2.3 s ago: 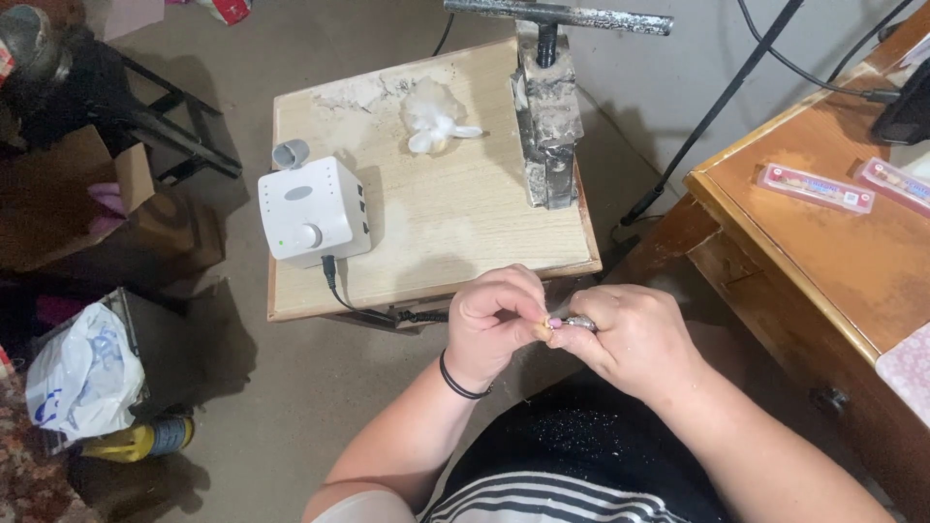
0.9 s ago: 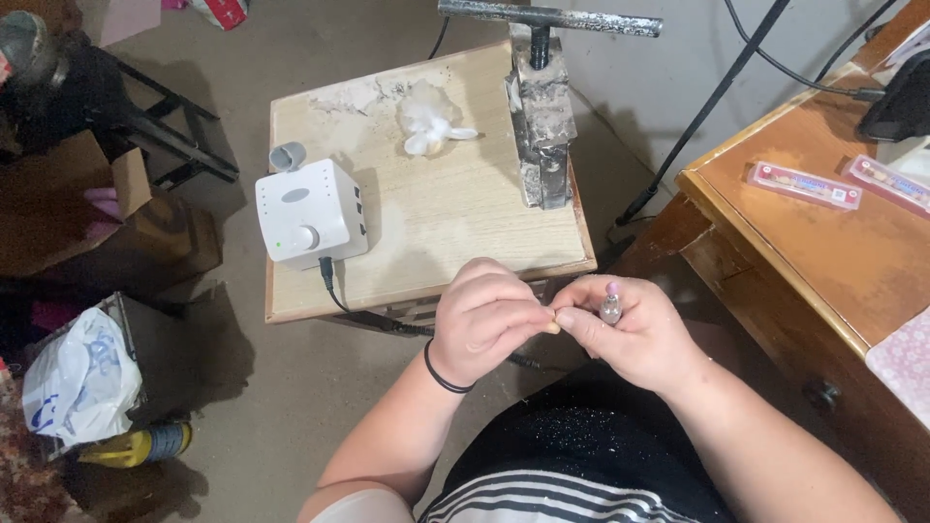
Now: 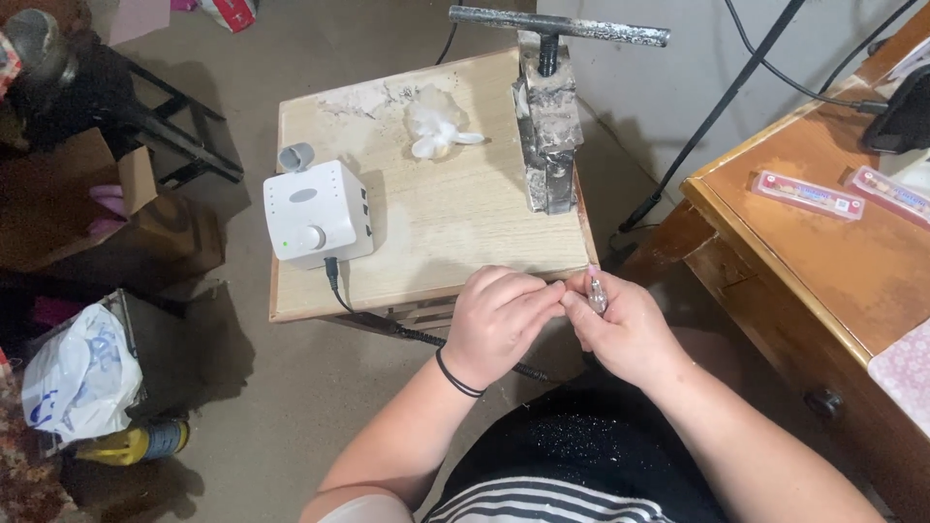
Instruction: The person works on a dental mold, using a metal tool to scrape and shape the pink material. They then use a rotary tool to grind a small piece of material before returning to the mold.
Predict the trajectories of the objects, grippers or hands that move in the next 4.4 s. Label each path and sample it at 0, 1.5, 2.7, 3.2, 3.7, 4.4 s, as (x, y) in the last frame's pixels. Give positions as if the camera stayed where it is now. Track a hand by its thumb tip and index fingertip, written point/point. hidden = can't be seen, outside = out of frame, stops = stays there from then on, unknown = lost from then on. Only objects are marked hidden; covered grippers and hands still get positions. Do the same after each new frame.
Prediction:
dark rotary tool handpiece: (596, 295) (443, 219) (472, 239) stops
left hand: (562, 301)/(564, 286) (399, 242)/(392, 238) outside outside (709, 375)/(713, 290) (880, 317)/outside
right hand: (567, 295)/(563, 306) (434, 232)/(429, 215) outside outside (685, 311)/(675, 290) outside

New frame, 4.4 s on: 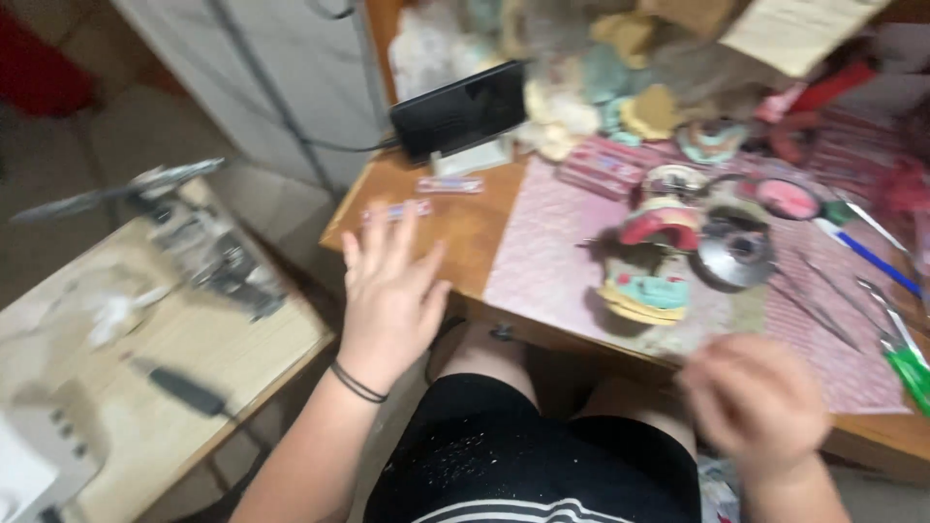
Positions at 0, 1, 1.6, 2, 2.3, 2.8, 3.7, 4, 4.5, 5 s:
hinged dental mold with pink wax: (651, 266) (667, 281) (704, 293) (689, 297) (689, 295) stops
thin metal wax carving tool: (814, 312) hidden (845, 288) (839, 285) (878, 278) (863, 251) (836, 280) (839, 267) (793, 276) (783, 273)
left hand: (433, 280)/(441, 235) (659, 265)/(699, 222) (708, 286)/(727, 230) (700, 285)/(710, 235) (699, 283)/(706, 236) (703, 273)/(703, 234) (697, 272)/(693, 228) stops
right hand: (687, 368)/(694, 358) (849, 325)/(837, 300) (853, 281)/(826, 274) (859, 289)/(828, 279) (895, 282)/(855, 266) (874, 252)/(844, 244) (853, 291)/(829, 278) (856, 283)/(827, 271) (795, 304)/(769, 292) (775, 307)/(752, 295)

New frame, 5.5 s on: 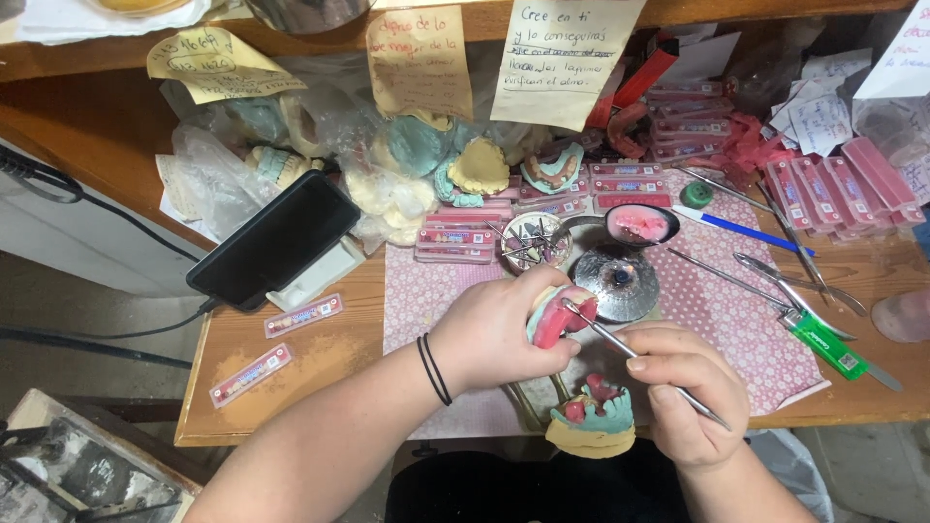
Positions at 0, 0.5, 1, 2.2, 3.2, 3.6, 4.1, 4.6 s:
hinged dental mold with pink wax: (575, 369) (576, 369) (575, 368) (447, 370) (223, 474) (276, 423) (367, 390) (516, 357)
thin metal wax carving tool: (648, 365) (660, 370) (743, 315) (694, 309) (706, 320) stops
left hand: (574, 350)/(566, 293) (574, 350)/(567, 292) (574, 349)/(568, 294) (424, 345)/(414, 283) (185, 451)/(134, 389) (243, 404)/(210, 347) (346, 365)/(321, 300) (504, 327)/(511, 262)
right hand: (661, 388)/(633, 370) (677, 387)/(649, 371) (753, 323)/(731, 312) (704, 322)/(700, 315) (349, 472)/(327, 444) (437, 322)/(431, 319) (496, 316)/(487, 301) (609, 358)/(597, 342)

